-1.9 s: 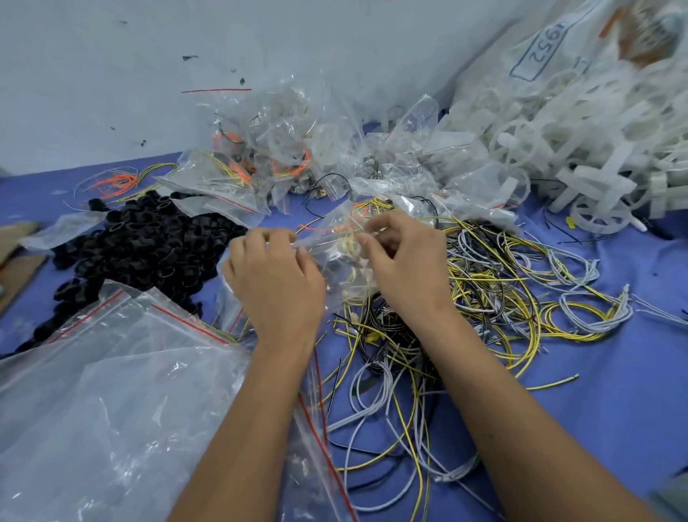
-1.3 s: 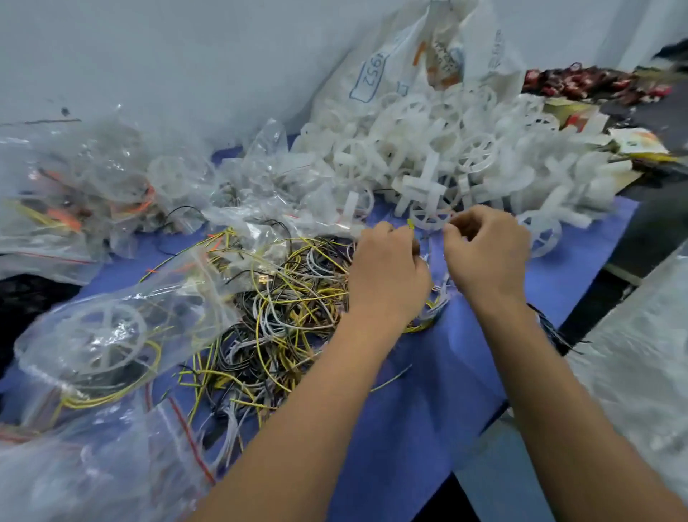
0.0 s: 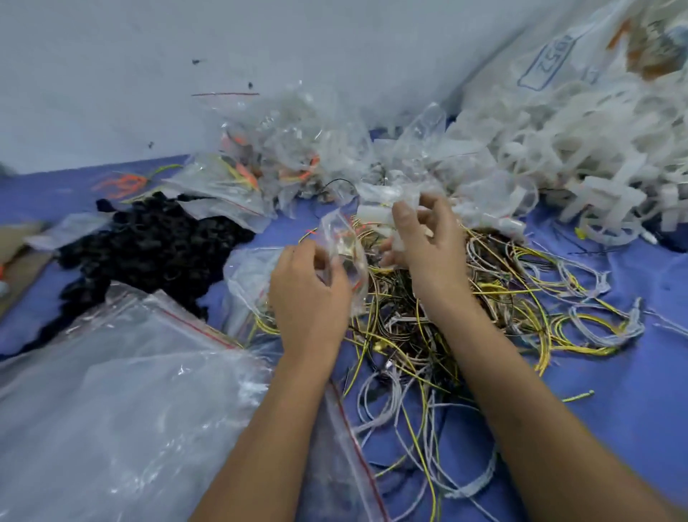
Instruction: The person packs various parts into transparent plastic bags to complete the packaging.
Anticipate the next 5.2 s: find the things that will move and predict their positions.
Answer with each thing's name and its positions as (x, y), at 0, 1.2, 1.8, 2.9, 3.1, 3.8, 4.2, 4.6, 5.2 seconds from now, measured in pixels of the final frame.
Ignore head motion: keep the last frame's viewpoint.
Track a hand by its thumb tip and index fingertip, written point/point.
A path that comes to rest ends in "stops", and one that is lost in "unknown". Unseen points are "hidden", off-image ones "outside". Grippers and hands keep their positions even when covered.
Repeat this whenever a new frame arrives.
clear zip bag with wheels and wires: (274, 274) (260, 287) (286, 285) (319, 280) (307, 286) (341, 264) (330, 242) (350, 233) (350, 274)
white plastic spoked wheel: (387, 219) (341, 241) (334, 230) (339, 264) (323, 267) (360, 250) (355, 226) (364, 234) (364, 268)
left hand: (334, 258)/(328, 265) (331, 247)/(333, 252) (359, 261)/(370, 249) (317, 223)/(318, 216) (269, 216)/(294, 230) (307, 260)/(271, 279) (281, 238)/(263, 269) (312, 227)/(305, 255) (320, 253)/(333, 260)
right hand: (396, 203)/(406, 201) (345, 268)/(356, 219) (368, 232)/(360, 250) (355, 235)/(309, 267) (332, 271)/(325, 285) (394, 215)/(388, 223) (372, 231)/(418, 189) (360, 232)/(345, 231) (377, 239)/(382, 259)

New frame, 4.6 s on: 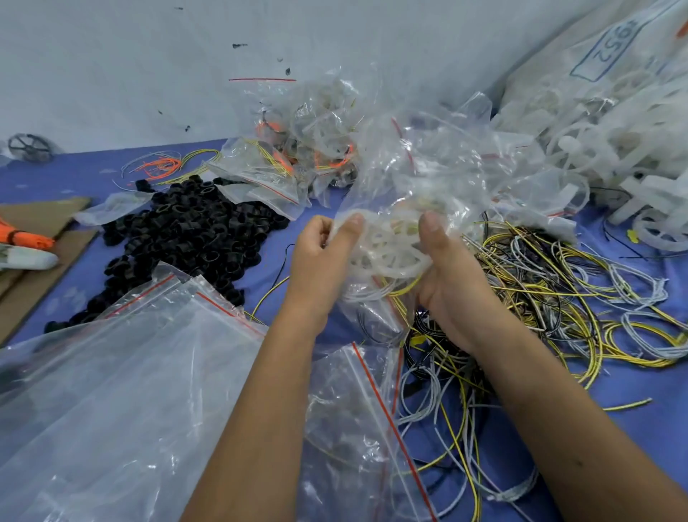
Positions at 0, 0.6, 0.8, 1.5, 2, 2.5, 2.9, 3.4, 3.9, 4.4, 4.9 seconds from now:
clear zip bag with wheels and wires: (400, 221) (396, 263) (397, 268) (395, 275) (392, 278) (399, 277) (403, 282) (404, 283) (396, 281) (394, 297) (392, 298)
white plastic spoked wheel: (419, 221) (414, 257) (416, 262) (418, 282) (411, 275) (412, 266) (411, 267) (417, 268) (409, 268) (408, 279) (405, 280)
left hand: (361, 212)/(347, 241) (365, 240)/(375, 248) (365, 263)/(382, 264) (325, 230)/(320, 238) (321, 222)/(326, 232) (314, 212)/(311, 213) (366, 246)/(366, 238) (344, 240)/(344, 241) (320, 236)/(301, 218) (389, 245)/(385, 236) (387, 246)/(389, 237)
right hand: (413, 219)/(390, 219) (425, 229)/(428, 250) (441, 213)/(443, 254) (448, 215)/(451, 218) (453, 193)/(450, 202) (439, 209)/(447, 205) (433, 227)/(438, 197) (454, 201)/(454, 208) (436, 211)/(436, 210) (394, 238)/(393, 239) (395, 239)/(395, 237)

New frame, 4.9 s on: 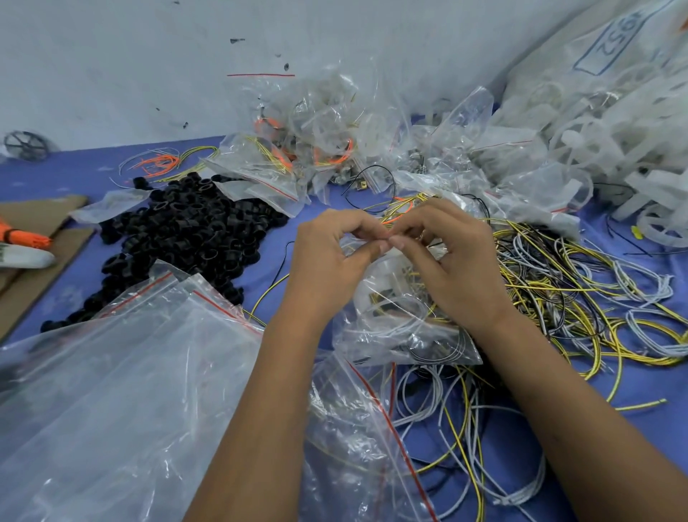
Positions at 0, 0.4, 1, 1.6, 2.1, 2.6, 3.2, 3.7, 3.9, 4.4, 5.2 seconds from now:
white plastic spoked wheel: (406, 278) (406, 278) (403, 278) (403, 274) (397, 269) (396, 269) (394, 270) (394, 269) (394, 270) (396, 269) (401, 266)
left hand: (387, 243)/(389, 234) (389, 245)/(389, 236) (379, 248)/(375, 242) (386, 249)/(384, 242) (373, 249)/(370, 242) (374, 253)/(372, 245) (361, 249)/(361, 242) (355, 252)/(353, 246) (357, 257)/(351, 251) (349, 258)/(341, 253) (336, 241)/(330, 242)
right hand: (395, 236)/(396, 234) (394, 240)/(399, 243) (396, 237)/(398, 241) (393, 240)/(395, 239) (403, 232)/(401, 229) (394, 238)/(398, 237) (397, 234)/(398, 237) (400, 232)/(402, 236) (402, 232)/(403, 235) (405, 232)/(407, 235) (417, 224)/(418, 226)

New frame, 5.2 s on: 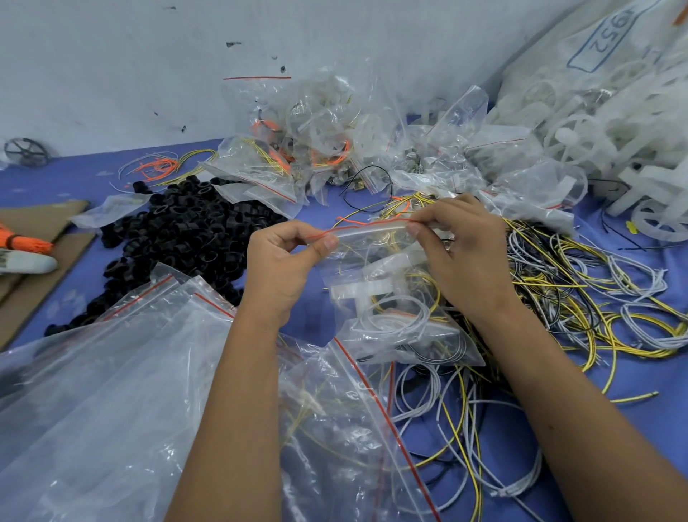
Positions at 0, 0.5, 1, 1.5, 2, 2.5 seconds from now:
clear zip bag with wheels and wires: (384, 288) (385, 288) (384, 278) (395, 271) (341, 220) (322, 54)
white plastic spoked wheel: (398, 265) (401, 264) (404, 264) (414, 278) (357, 211) hidden
left hand: (333, 242)/(328, 242) (327, 234)/(326, 237) (323, 219)/(326, 227) (380, 299)/(374, 271) (324, 210)/(330, 218) (290, 84)/(298, 107)
right hand: (413, 223)/(414, 225) (418, 216)/(418, 218) (432, 203)/(431, 206) (443, 188)/(458, 172) (359, 218)/(376, 179) (333, 64)/(358, 72)

